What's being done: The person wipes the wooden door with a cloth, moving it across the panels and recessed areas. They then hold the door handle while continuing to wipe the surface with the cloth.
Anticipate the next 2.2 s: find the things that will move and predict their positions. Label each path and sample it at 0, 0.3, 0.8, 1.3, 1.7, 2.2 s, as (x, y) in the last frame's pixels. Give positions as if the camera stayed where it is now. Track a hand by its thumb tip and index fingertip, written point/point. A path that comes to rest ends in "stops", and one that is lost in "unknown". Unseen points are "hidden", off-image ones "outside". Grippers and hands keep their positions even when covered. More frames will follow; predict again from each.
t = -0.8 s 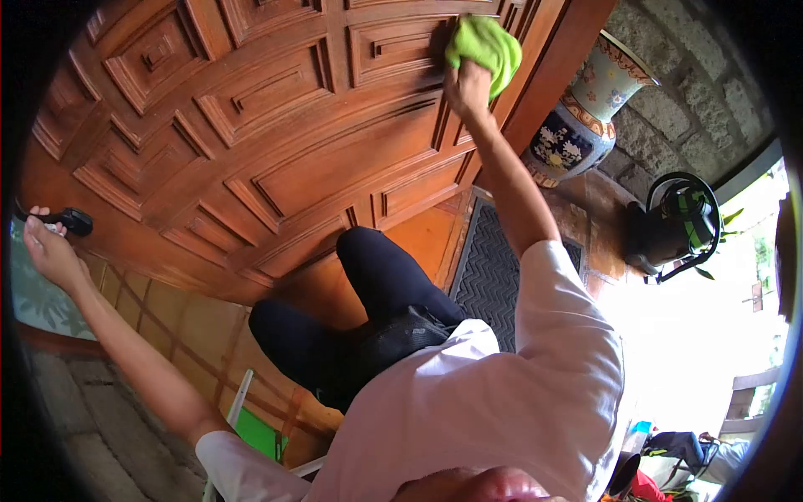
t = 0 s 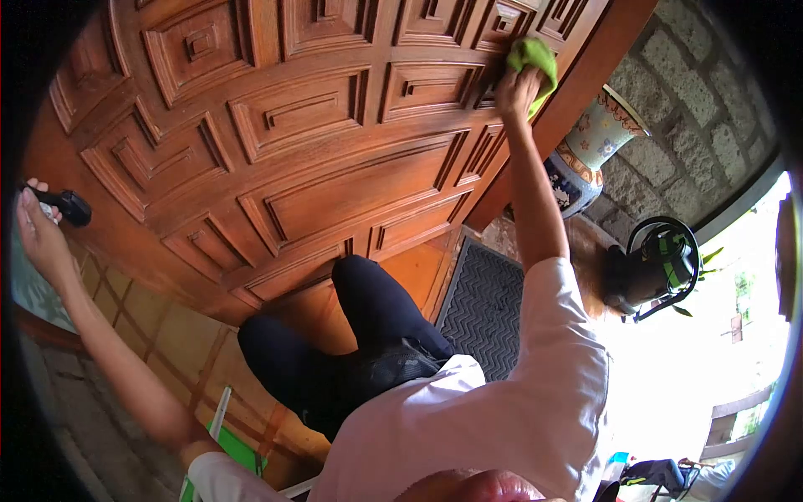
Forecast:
green cleaning cloth: (534, 65) (542, 73) (562, 60) (554, 109) (558, 73) (543, 85)
right hand: (510, 61)/(531, 48) (518, 62)/(530, 45) (543, 51)/(552, 40) (532, 86)/(550, 79) (543, 66)/(553, 60) (525, 72)/(531, 63)

